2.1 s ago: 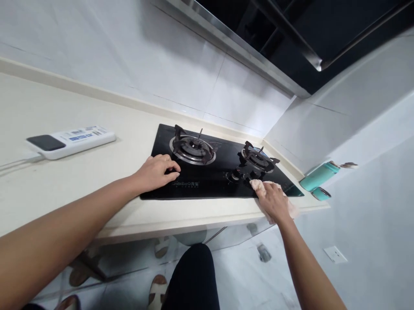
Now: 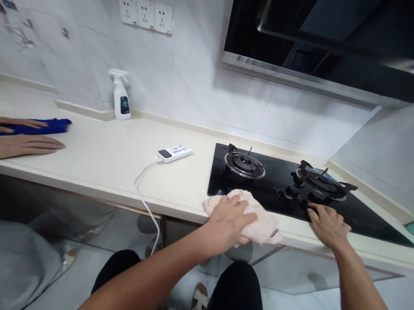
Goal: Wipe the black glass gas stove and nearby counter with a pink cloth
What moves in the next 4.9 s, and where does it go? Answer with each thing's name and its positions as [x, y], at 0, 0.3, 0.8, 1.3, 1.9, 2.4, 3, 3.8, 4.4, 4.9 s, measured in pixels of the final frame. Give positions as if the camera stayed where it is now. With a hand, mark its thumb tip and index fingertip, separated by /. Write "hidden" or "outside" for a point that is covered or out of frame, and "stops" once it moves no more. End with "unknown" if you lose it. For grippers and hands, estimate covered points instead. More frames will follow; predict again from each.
pink cloth: [246, 215] [185, 202] [186, 194] [177, 195] [198, 192] [161, 181] [206, 182] [233, 192] [231, 193] [228, 186]
left hand: [247, 239]/[256, 219] [192, 207]/[190, 192] [205, 196]/[200, 186] [185, 190]/[183, 183] [220, 197]/[220, 186] [181, 181]/[178, 166] [215, 178]/[216, 160] [240, 216]/[244, 198] [170, 237]/[181, 224] [195, 191]/[197, 181]
right hand: [310, 208]/[308, 205] [309, 209]/[308, 206] [309, 210]/[308, 207] [308, 209]/[305, 206] [308, 209]/[306, 205] [309, 209]/[307, 206] [310, 208]/[307, 205] [310, 208]/[307, 205] [320, 209]/[315, 208] [202, 195]/[208, 178]

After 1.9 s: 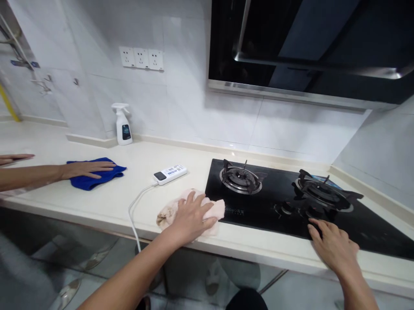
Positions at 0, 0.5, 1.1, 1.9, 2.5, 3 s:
pink cloth: [192, 214] [157, 205] [198, 204] [226, 212] [225, 214] [222, 206]
left hand: [214, 219]/[214, 206] [176, 204]/[173, 187] [206, 200]/[207, 181] [235, 239]/[237, 218] [163, 267]/[173, 251] [187, 215]/[189, 204]
right hand: [311, 225]/[309, 220] [311, 225]/[311, 221] [312, 224]/[310, 220] [312, 224]/[310, 220] [322, 226]/[318, 223] [194, 218]/[201, 198]

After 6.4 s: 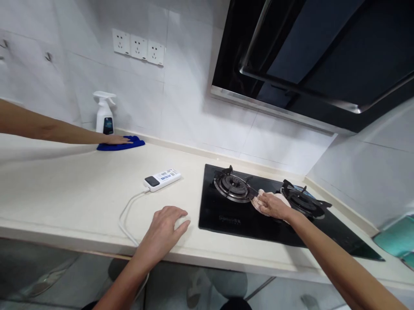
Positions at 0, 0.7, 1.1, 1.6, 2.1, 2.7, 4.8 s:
pink cloth: [270, 203] [246, 218] [216, 204] [244, 244] [277, 205] [260, 202] [341, 242]
right hand: [260, 206]/[257, 204] [231, 221]/[231, 222] [201, 202]/[205, 195] [241, 246]/[246, 240] [287, 194]/[292, 191] [252, 205]/[255, 197] [333, 229]/[333, 228]

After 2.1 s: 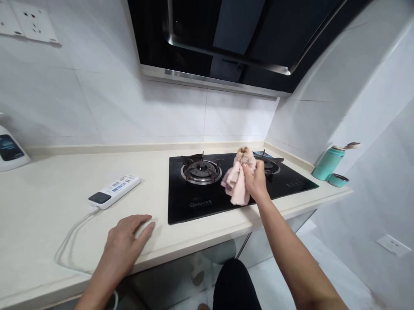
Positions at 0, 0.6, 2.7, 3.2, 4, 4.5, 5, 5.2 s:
pink cloth: [239, 177] [227, 179] [293, 186] [284, 192] [264, 204] [273, 202] [260, 211] [216, 221]
right hand: [244, 164]/[248, 160] [220, 185]/[222, 176] [286, 179]/[286, 178] unknown

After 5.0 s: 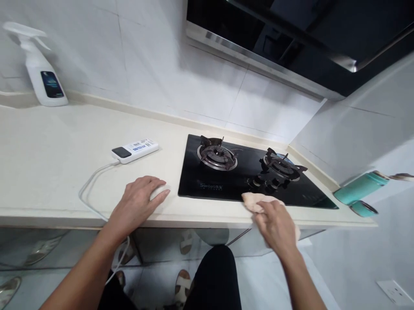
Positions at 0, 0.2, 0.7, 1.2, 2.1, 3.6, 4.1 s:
pink cloth: [268, 211] [223, 206] [165, 204] [187, 212] [92, 206] [156, 227] [185, 181]
left hand: [167, 191]/[165, 186] [166, 190]/[166, 184] [143, 191]/[149, 185] [203, 224]/[193, 199] [108, 208]/[100, 192] [149, 240]/[168, 226] [188, 193]/[193, 176]
right hand: [260, 212]/[257, 204] [215, 214]/[211, 205] [141, 220]/[145, 194] [218, 192]/[219, 187] [215, 198]/[215, 190] [215, 197]/[211, 193] [219, 194]/[212, 192]

